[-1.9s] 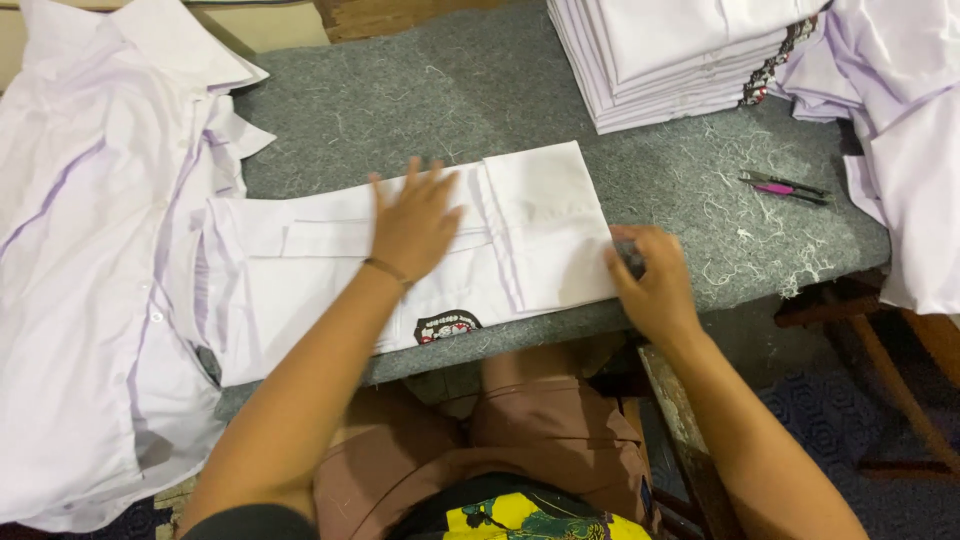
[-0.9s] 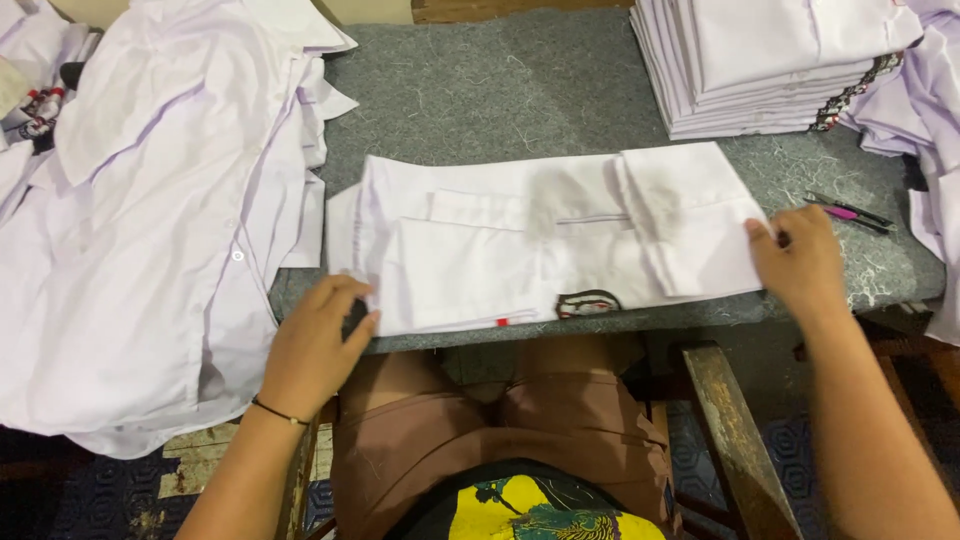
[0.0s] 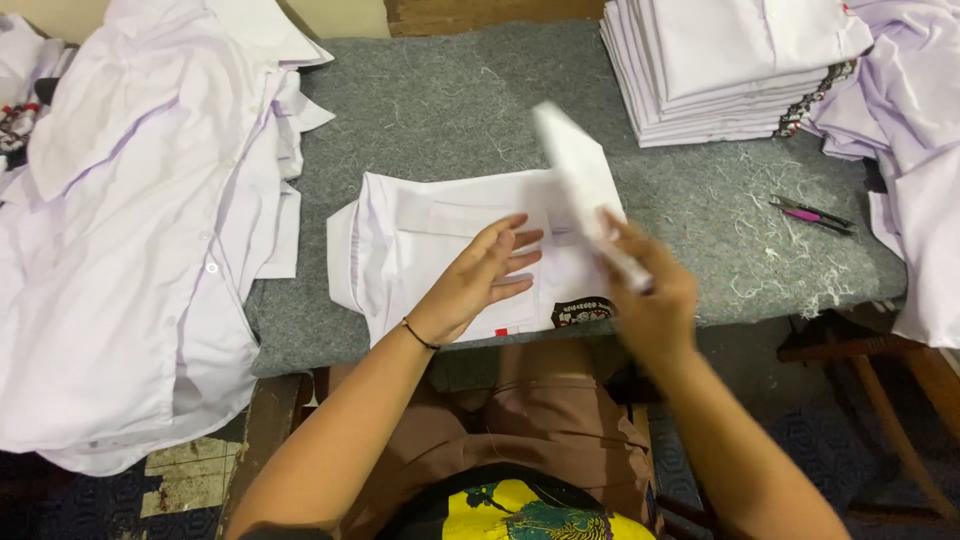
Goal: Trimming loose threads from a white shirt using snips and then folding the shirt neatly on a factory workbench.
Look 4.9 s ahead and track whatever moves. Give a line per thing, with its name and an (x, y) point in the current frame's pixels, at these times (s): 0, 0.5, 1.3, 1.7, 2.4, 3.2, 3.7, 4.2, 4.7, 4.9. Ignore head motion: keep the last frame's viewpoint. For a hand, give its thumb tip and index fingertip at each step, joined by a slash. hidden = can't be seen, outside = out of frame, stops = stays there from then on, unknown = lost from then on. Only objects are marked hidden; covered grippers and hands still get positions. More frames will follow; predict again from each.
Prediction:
white collared shirt with flag patch: (487, 247) (456, 249) (448, 249) (448, 250) (455, 254) (448, 253) (450, 255) (451, 257) (454, 260) (456, 263)
left hand: (508, 228)/(526, 218) (404, 236)/(394, 201) (382, 248)/(365, 199) (389, 249)/(389, 207) (426, 292)/(423, 244) (461, 275)/(447, 226) (450, 267)/(443, 225) stops
right hand: (594, 253)/(608, 248) (422, 326)/(399, 297) (377, 336)/(365, 313) (479, 332)/(465, 315) (559, 317)/(554, 304) (511, 320)/(497, 279) (495, 315)/(486, 263) (502, 355)/(491, 346) (501, 429)/(494, 419) (495, 352)/(477, 300)

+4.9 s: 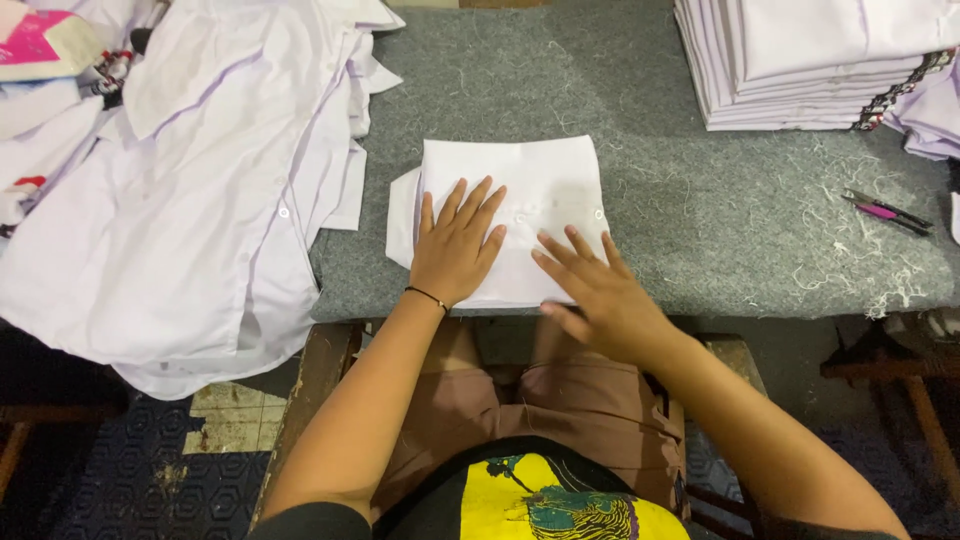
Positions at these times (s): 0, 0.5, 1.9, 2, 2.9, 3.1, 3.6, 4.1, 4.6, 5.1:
left hand: (501, 229)/(504, 193) (504, 225)/(505, 188) (502, 222)/(500, 186) (502, 222)/(500, 184) (458, 148)/(436, 109) (484, 211)/(467, 150) (437, 328)/(439, 282) (431, 319)/(457, 286) (394, 271)/(389, 256) (403, 257)/(403, 242)
right hand: (543, 313)/(530, 260) (552, 263)/(529, 232) (547, 214)/(520, 188) (572, 195)/(544, 181) (527, 217)/(532, 179) (492, 271)/(494, 212) (529, 350)/(508, 314) (536, 338)/(528, 276) (536, 306)/(529, 282) (532, 302)/(523, 273)

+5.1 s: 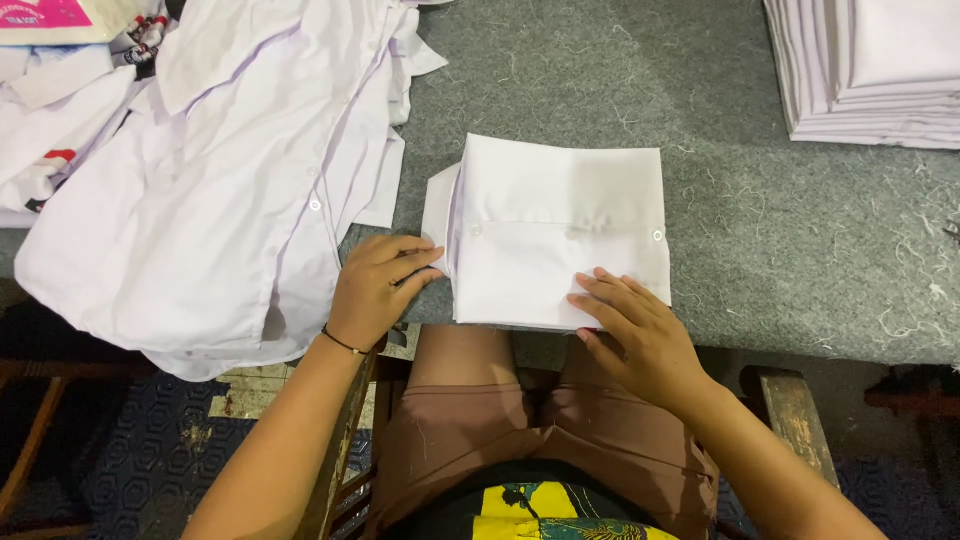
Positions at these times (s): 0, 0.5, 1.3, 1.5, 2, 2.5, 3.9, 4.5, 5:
white collared shirt with flag patch: (555, 234) (554, 233) (548, 235) (548, 235) (533, 246) (578, 211) (554, 232) stops
left hand: (438, 270)/(440, 254) (393, 254)/(400, 276) (452, 309)/(443, 308) (464, 310)/(454, 314) (465, 293)/(456, 308) (410, 262)/(367, 191) (489, 194)/(487, 169) (495, 176)/(496, 171) (503, 199)/(501, 171)
right hand: (576, 331)/(569, 299) (574, 331)/(568, 301) (570, 333)/(564, 300) (566, 335)/(563, 299) (514, 306)/(483, 256) (681, 201)/(650, 187) (601, 272)/(607, 227) stops

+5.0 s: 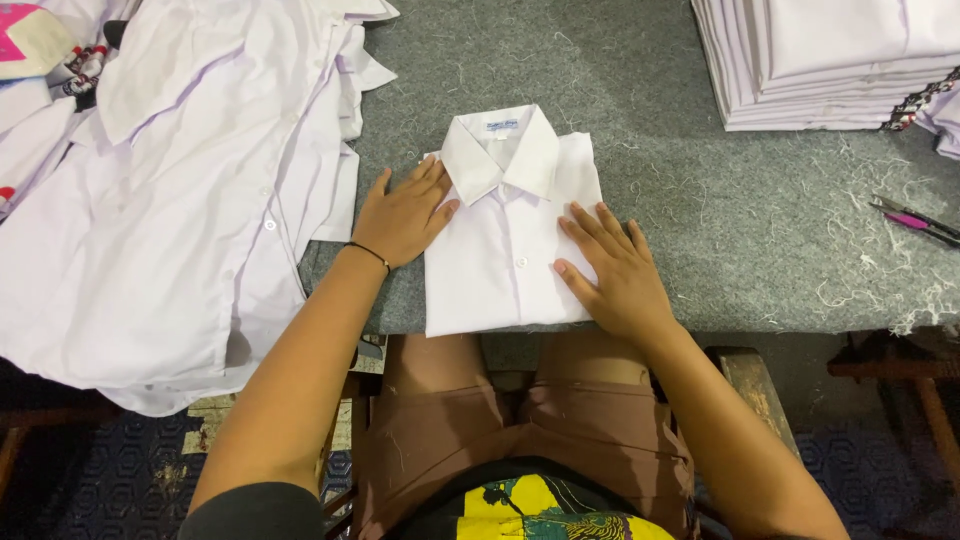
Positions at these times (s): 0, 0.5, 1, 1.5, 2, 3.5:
left hand: (457, 204)/(454, 177) (428, 176)/(416, 149) (450, 194)/(443, 172) (415, 172)/(412, 137) (487, 257)/(464, 205) (520, 279)/(499, 219)

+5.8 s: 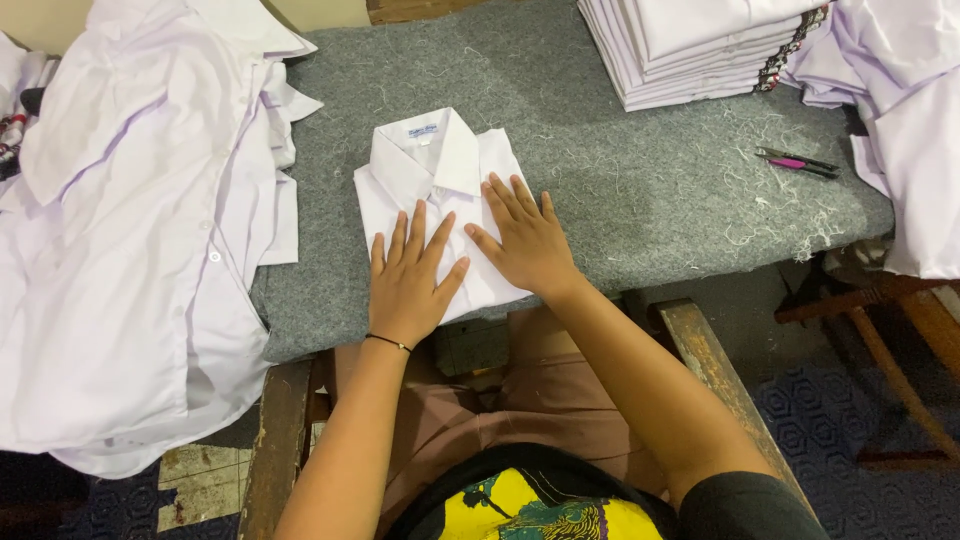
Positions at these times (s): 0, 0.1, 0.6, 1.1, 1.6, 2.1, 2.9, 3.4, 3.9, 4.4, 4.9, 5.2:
right hand: (469, 228)/(487, 189) (468, 228)/(486, 189) (467, 228)/(485, 185) (424, 194)/(431, 154) (454, 152)/(469, 125) (493, 146)/(487, 128) (483, 158)/(483, 156) (478, 143)/(479, 134) (476, 144)/(479, 142) (478, 144)/(481, 135) (481, 115)/(484, 114) (462, 138)/(448, 121)

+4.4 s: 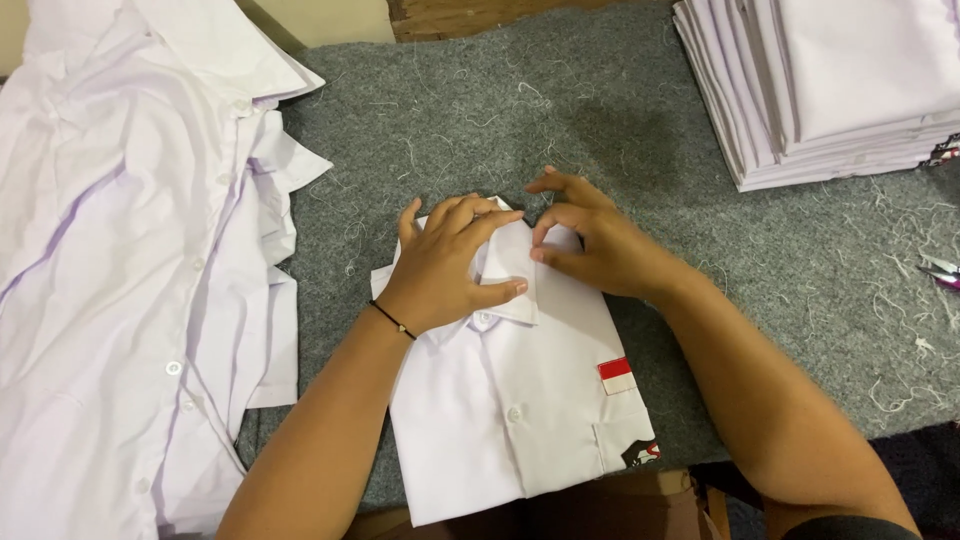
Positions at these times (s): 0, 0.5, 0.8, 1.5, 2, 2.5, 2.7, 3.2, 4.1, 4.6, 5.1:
left hand: (520, 289)/(518, 218) (519, 288)/(513, 217) (441, 216)/(440, 185) (395, 281)/(394, 251) (389, 265)/(399, 252) (391, 256)/(396, 255) (389, 259)/(394, 256) (387, 261)/(394, 244) (388, 278)/(388, 237) (374, 274)/(385, 245) (372, 262)/(395, 246)
right hand: (537, 257)/(541, 244) (545, 227)/(550, 224) (518, 260)/(498, 230) (539, 230)/(543, 226) (555, 226)/(563, 225) (558, 219)/(566, 221) (558, 220)/(567, 226) (560, 218)/(566, 229) (560, 222)/(566, 219) stops

